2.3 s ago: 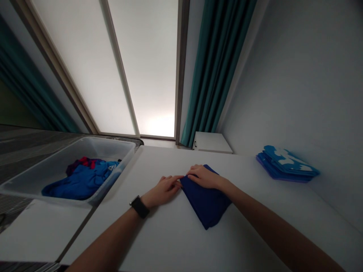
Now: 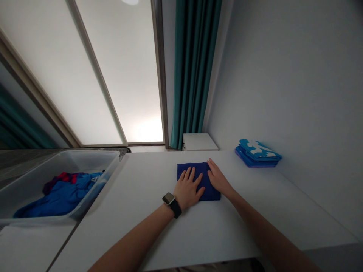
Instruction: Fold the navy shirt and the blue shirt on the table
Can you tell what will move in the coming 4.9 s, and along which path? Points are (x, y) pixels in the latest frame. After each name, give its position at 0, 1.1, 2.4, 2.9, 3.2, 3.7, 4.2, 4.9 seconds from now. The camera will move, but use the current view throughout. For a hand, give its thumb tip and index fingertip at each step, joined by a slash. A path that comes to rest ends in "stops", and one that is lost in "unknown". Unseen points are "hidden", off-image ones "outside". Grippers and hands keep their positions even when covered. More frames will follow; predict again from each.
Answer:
navy folded shirt: (200, 181) (196, 182) (196, 179) (196, 179) (193, 184) (197, 181) (195, 182) (198, 186)
left hand: (204, 189)/(203, 175) (173, 166)/(177, 165) (177, 203)/(184, 201) (175, 202)/(179, 201) (183, 181)/(184, 169) (201, 190)/(194, 172) (204, 192)/(193, 171) (201, 179)/(196, 167)
right hand: (208, 171)/(205, 160) (199, 172)/(201, 163) (192, 193)/(184, 182) (187, 201)/(180, 185) (195, 177)/(191, 169) (196, 173)/(197, 164) stops

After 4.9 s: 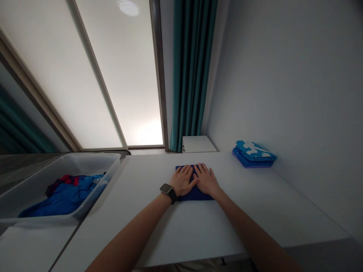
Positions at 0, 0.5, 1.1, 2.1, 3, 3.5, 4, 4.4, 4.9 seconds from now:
navy folded shirt: (196, 186) (194, 183) (198, 185) (194, 184) (195, 191) (201, 187) (216, 177) (224, 177) (242, 171)
left hand: (198, 179)/(194, 168) (194, 177)/(191, 167) (195, 178)/(192, 167) (176, 170)/(176, 162) (198, 204)/(195, 180) (191, 162)/(194, 168) (201, 160)/(206, 163) (215, 163)/(215, 163) (235, 154)/(236, 156)
right hand: (195, 175)/(194, 166) (197, 181)/(198, 170) (197, 167)/(194, 164) (199, 170)/(201, 169) (187, 171)/(190, 174) (203, 164)/(199, 165) (221, 160)/(218, 160) (231, 161)/(226, 162) (257, 170)/(249, 170)

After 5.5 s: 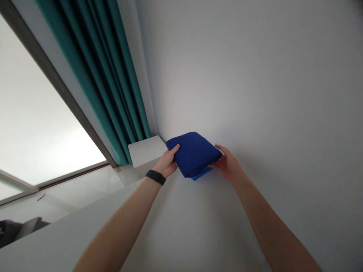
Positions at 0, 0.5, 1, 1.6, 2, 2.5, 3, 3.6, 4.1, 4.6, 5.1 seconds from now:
left hand: (179, 146)/(182, 145) (184, 148)/(185, 147) (189, 143)/(188, 143) (194, 152)/(178, 143) unknown
right hand: (218, 148)/(214, 146) (215, 155)/(210, 151) (216, 156)/(215, 151) (208, 144)/(200, 143) (195, 152)/(193, 146) (193, 156)/(191, 148) (191, 173)/(184, 162) (199, 150)/(193, 146) (199, 154)/(196, 147) (198, 154)/(197, 148) (191, 150)/(190, 145)

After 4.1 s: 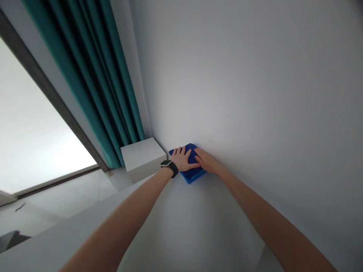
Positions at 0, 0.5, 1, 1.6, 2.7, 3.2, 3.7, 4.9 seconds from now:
left hand: (200, 164)/(191, 149) (183, 168)/(178, 157) (175, 181)/(173, 169) (177, 183)/(178, 176) (173, 194)/(178, 193) (163, 205)/(168, 204) (144, 219)/(151, 219) outside
right hand: (195, 157)/(192, 150) (194, 157)/(193, 151) (187, 153)/(186, 148) (192, 161)/(186, 154) (194, 187)/(188, 186) (189, 196)/(185, 194) (170, 215)/(166, 211) outside

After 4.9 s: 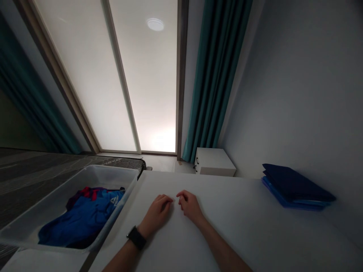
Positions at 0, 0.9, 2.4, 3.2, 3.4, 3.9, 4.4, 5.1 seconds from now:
bright blue shirt with white print: (82, 221) (82, 221) (108, 181) (129, 210) (127, 211) (129, 210) (130, 211) (189, 223)
left hand: (169, 203)/(173, 205) (122, 219)/(131, 211) (65, 219)/(74, 210) (92, 218)/(99, 214) (93, 218)/(99, 214) (111, 227)/(109, 221) (145, 207)/(148, 210) (181, 214)/(182, 215)
right hand: (181, 196)/(177, 197) (137, 197)/(132, 199) (118, 156)/(114, 156) (117, 237)/(98, 222) (129, 218)/(125, 222) (133, 233)/(133, 216) (143, 212)/(141, 207) (213, 200)/(214, 211)

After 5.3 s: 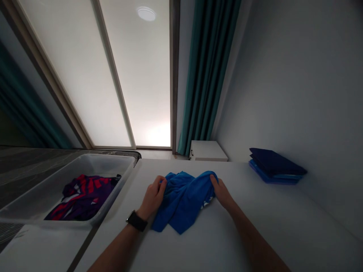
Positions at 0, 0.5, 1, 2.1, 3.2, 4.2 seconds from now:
bright blue shirt with white print: (183, 199) (191, 198) (192, 196) (197, 187) (197, 194) (192, 189)
left hand: (167, 181)/(168, 184) (172, 192)/(171, 196) (170, 190)/(174, 185) (177, 189)/(173, 194) (174, 187)/(174, 193) (175, 194)/(175, 188)
right hand: (210, 174)/(213, 186) (219, 177)/(215, 171) (189, 204)/(178, 190) (193, 195)/(187, 180) (207, 182)/(199, 178) (217, 183)/(209, 176)

